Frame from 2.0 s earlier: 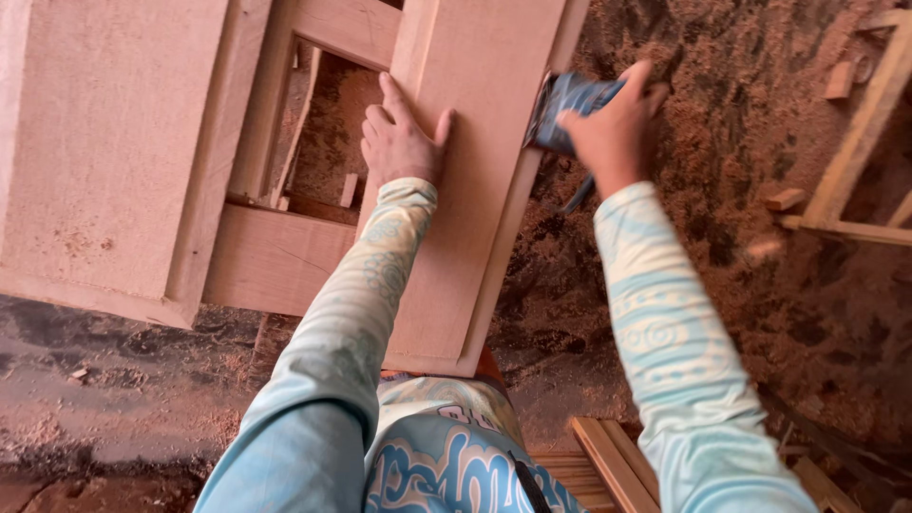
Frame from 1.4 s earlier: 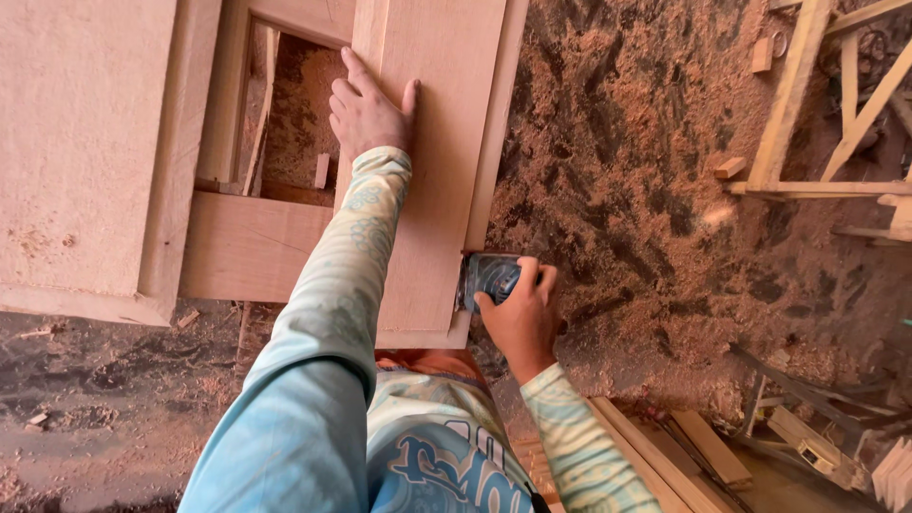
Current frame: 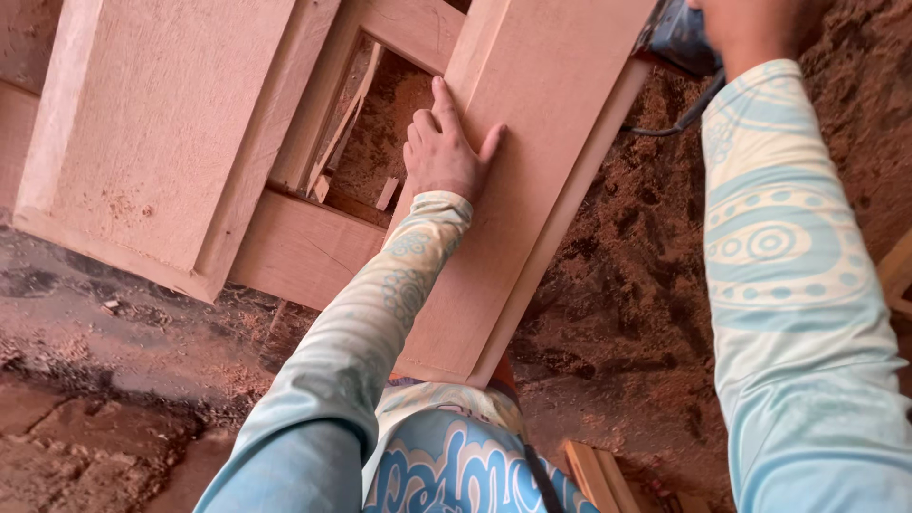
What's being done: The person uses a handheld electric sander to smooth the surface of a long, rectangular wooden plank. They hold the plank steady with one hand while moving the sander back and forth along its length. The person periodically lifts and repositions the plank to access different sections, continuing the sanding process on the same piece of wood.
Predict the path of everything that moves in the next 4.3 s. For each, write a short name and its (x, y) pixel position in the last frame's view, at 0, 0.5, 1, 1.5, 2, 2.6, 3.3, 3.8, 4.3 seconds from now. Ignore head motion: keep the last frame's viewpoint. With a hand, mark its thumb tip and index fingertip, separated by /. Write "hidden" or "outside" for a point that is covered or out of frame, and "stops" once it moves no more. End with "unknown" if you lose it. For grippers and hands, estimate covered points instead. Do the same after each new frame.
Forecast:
blue handheld electric sander: (675, 34) (566, 256) (488, 407) (593, 208) outside (594, 187) (606, 241) (613, 275) (665, 194)
left hand: (499, 130)/(430, 81) (489, 134)/(416, 86) (488, 136)/(415, 86) (500, 121)/(430, 70) (494, 124)/(418, 76) (490, 138)/(424, 88) (521, 181)/(463, 127) (530, 198)/(487, 138) (523, 218)/(493, 151)
right hand: (679, 12)/outside (560, 264)/(612, 244) (472, 416)/(518, 409) (591, 210)/(649, 190) (676, 18)/outside (584, 190)/(666, 144) unknown

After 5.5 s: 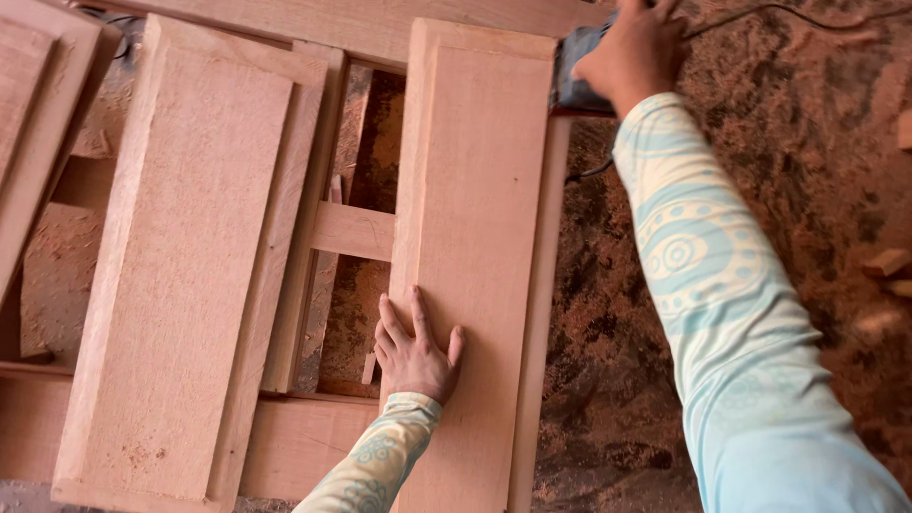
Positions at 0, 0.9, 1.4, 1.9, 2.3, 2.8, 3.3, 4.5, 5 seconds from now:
blue handheld electric sander: (581, 71) (573, 58) (570, 114) (569, 137) (578, 43) (563, 205) (537, 493) (550, 275) (545, 299)
left hand: (459, 331)/(409, 288) (462, 326)/(412, 283) (462, 332)/(412, 291) (460, 329)/(410, 288) (467, 322)/(416, 281) (463, 339)/(412, 300) (447, 357)/(392, 327) (453, 353)/(399, 315) (453, 346)/(395, 309)
right hand: (576, 66)/outside (567, 42)/outside (565, 122)/(612, 50) (566, 140)/(613, 66) (571, 22)/outside (562, 217)/(600, 158) (532, 512)/(561, 483) (549, 284)/(582, 248) unknown

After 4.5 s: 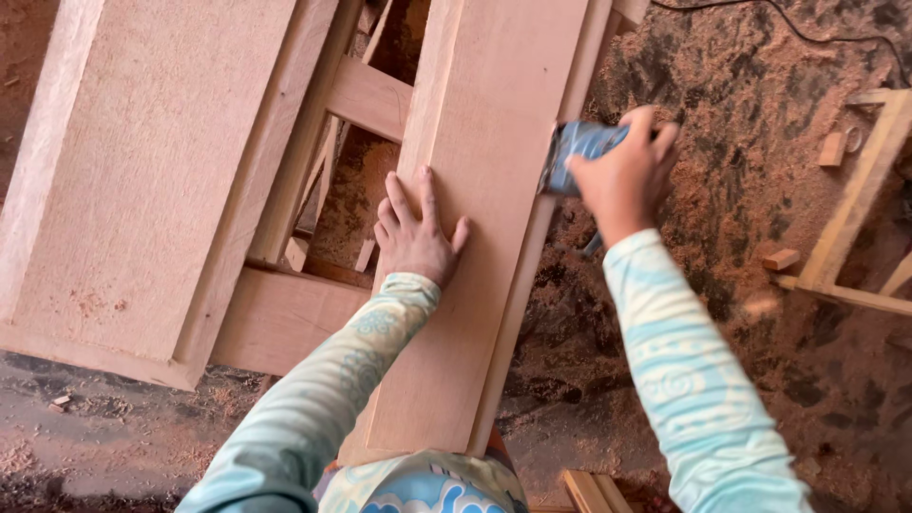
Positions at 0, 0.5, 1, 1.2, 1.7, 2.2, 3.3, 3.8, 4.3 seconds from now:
blue handheld electric sander: (581, 157) (572, 177) (563, 198) (559, 208) (484, 486) (502, 425) hidden (543, 233) (486, 476)
left hand: (464, 222)/(422, 167) (469, 212)/(422, 157) (457, 218)/(411, 165) (453, 229)/(406, 179) (445, 243)/(395, 197) (446, 239)/(397, 193) (449, 231)/(400, 181) (435, 235)/(386, 189) (422, 247)/(367, 203)

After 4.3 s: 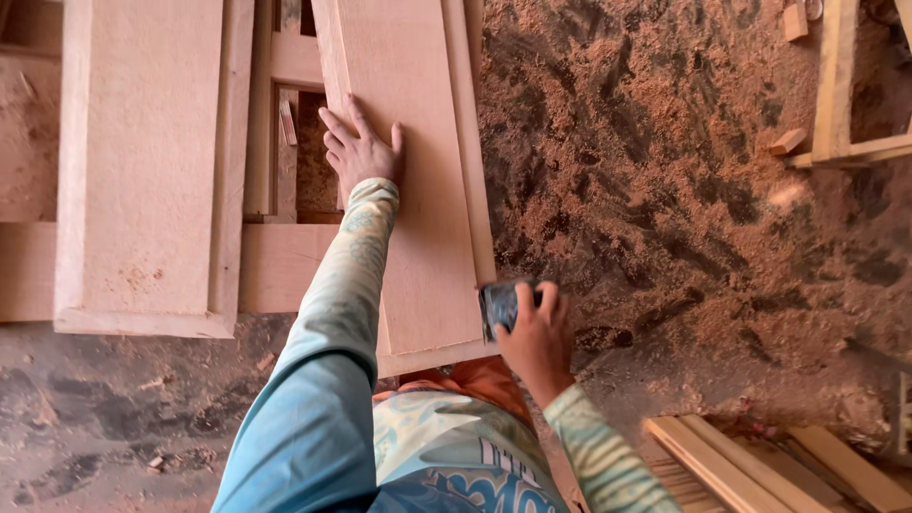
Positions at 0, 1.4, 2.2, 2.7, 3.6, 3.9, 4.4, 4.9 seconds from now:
blue handheld electric sander: (507, 308) (379, 417) (375, 387) (383, 382) (446, 380) (392, 377) (460, 369) (389, 391)
left hand: (398, 129)/(343, 96) (422, 278)/(432, 237) (422, 287)/(440, 244) (422, 285)/(440, 244) (418, 282)/(437, 244) stops
right hand: (500, 329)/(519, 296) (371, 448)/(396, 415) (370, 406)/(400, 383) (379, 400)/(409, 379) (434, 390)/(477, 385) (382, 391)/(419, 378) (449, 376)/(488, 371) (378, 409)/(410, 392)

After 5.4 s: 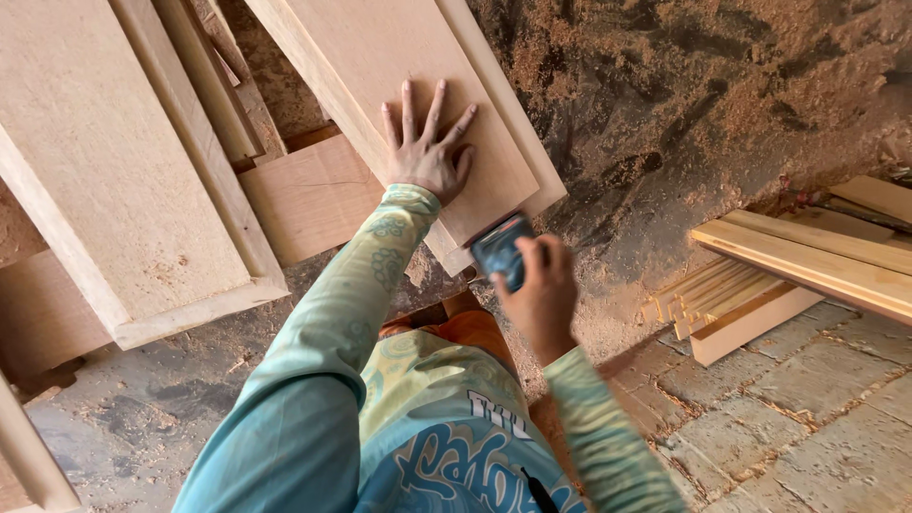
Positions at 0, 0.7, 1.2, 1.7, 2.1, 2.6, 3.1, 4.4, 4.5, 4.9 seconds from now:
blue handheld electric sander: (503, 249) (549, 226) (557, 229) (476, 283) (538, 240) (483, 274) (478, 279) (541, 225) (520, 243) (513, 250)
right hand: (497, 274)/(522, 242) (543, 248)/(572, 216) (550, 237)/(591, 217) (472, 308)/(493, 274) (536, 263)/(564, 231) (479, 301)/(499, 268) (472, 305)/(493, 274) (533, 253)/(559, 220) (517, 263)/(541, 232) (511, 274)/(534, 241)

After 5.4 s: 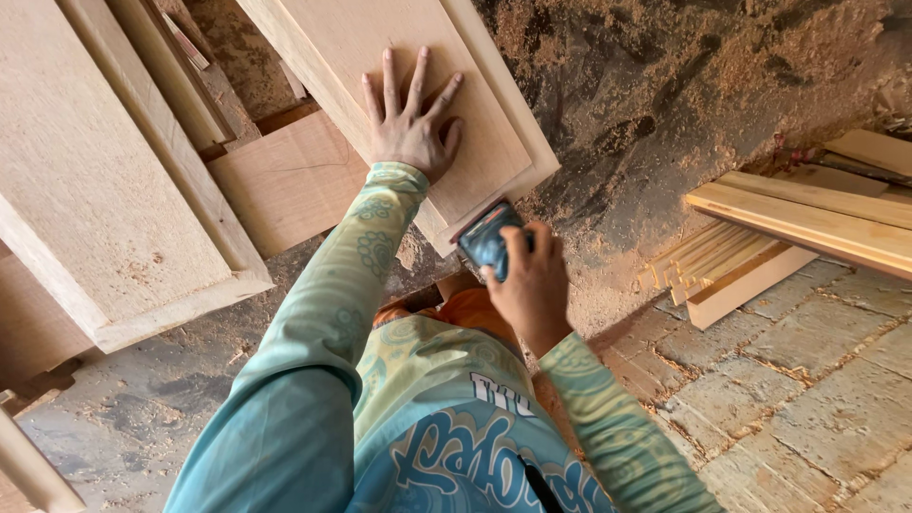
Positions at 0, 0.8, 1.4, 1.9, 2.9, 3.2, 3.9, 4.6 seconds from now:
blue handheld electric sander: (490, 239) (477, 261) (486, 244) (561, 181) (554, 189) (555, 190) (505, 222) (525, 211)
right hand: (490, 273)/(508, 236) (481, 285)/(507, 247) (486, 270)/(514, 234) (557, 209)/(589, 166) (560, 215)/(587, 169) (558, 216)/(587, 170) (503, 252)/(532, 218) (524, 235)/(552, 200)

